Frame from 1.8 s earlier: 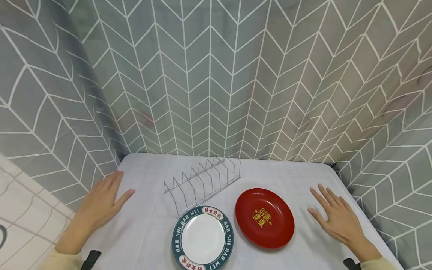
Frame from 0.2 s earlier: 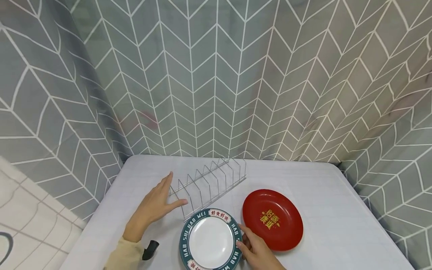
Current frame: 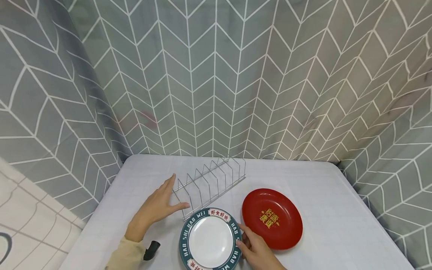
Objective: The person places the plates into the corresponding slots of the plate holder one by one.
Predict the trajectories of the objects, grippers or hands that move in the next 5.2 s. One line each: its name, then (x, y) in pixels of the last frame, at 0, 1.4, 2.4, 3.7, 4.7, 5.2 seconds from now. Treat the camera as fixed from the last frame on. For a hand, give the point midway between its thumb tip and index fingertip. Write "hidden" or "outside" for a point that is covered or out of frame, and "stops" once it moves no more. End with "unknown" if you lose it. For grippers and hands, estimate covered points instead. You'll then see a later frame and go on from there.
white plate with teal lettered rim: (211, 241) (231, 230) (218, 164) (190, 181) stops
right hand: (231, 237) (252, 215) (236, 154) (196, 172) (197, 180) (216, 194)

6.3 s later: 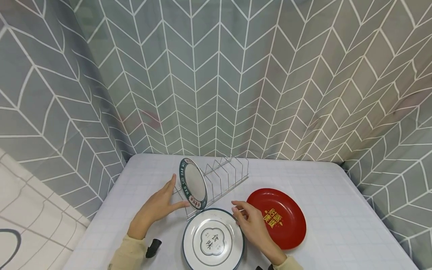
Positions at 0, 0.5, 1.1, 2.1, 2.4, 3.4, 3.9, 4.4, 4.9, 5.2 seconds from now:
white plate with flower outline: (213, 241) (213, 241) (213, 241) (229, 234) (231, 229) (235, 167) (223, 165) (219, 165) (220, 157) (217, 156)
red plate with gold characters: (276, 218) (276, 218) (284, 215) stops
right hand: (229, 209) (229, 209) (238, 213) (249, 216) (252, 212) (255, 158) (236, 155) (230, 155) (233, 148) (229, 147)

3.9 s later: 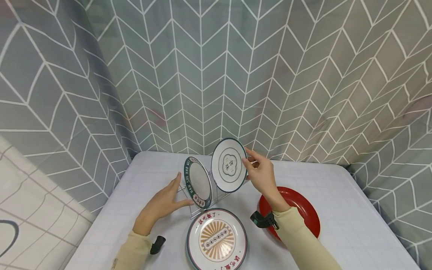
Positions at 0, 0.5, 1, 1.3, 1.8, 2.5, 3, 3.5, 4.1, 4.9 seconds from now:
white plate with flower outline: (229, 165) (224, 164) (225, 157) (223, 156) (220, 161) (210, 177) stops
white plate with orange sunburst: (217, 240) (217, 240) (217, 240) (217, 240) (217, 240) (217, 240) (217, 240) (217, 240) (217, 240) (232, 236)
right hand: (242, 155) (236, 155) (239, 148) (235, 147) (234, 150) (214, 166) (215, 167) (240, 197) (239, 225) (237, 230)

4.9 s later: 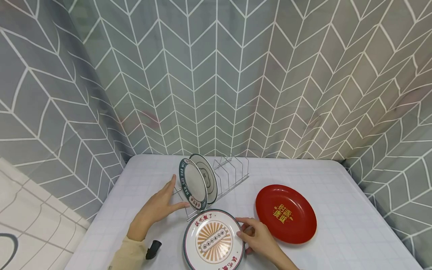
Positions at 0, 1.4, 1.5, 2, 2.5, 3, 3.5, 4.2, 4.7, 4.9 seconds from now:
white plate with orange sunburst: (214, 241) (238, 232) (240, 230) (242, 224) (255, 188) (238, 160) (226, 164) (217, 173) stops
right hand: (233, 230) (257, 218) (259, 216) (263, 211) (276, 179) (256, 151) (238, 155) (222, 164) (219, 165) (218, 165)

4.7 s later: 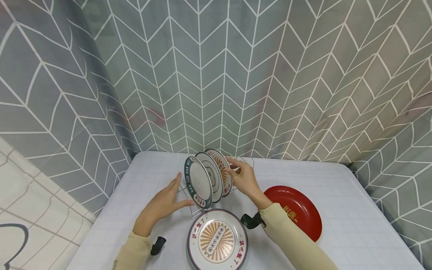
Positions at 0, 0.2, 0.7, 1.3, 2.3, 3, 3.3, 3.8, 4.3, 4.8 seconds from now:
white plate with orange sunburst: (217, 241) (217, 241) (217, 241) (217, 241) (218, 242) (219, 242) (218, 242) (223, 240) (239, 234) (250, 213)
right hand: (225, 165) (224, 165) (232, 174) (241, 198) (237, 233) (237, 232) (237, 232) (241, 230) (258, 219) (273, 203)

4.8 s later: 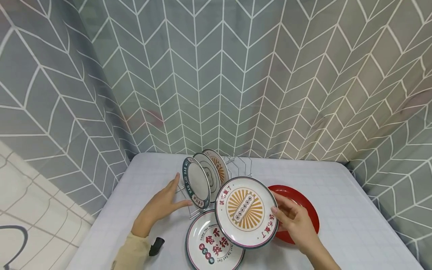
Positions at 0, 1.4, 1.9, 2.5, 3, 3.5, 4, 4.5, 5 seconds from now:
white plate with orange sunburst: (246, 211) (231, 161) (228, 168) stops
right hand: (270, 202) (242, 154) (234, 160) (230, 160) (239, 170) (243, 191) (241, 219) (239, 233) (236, 236)

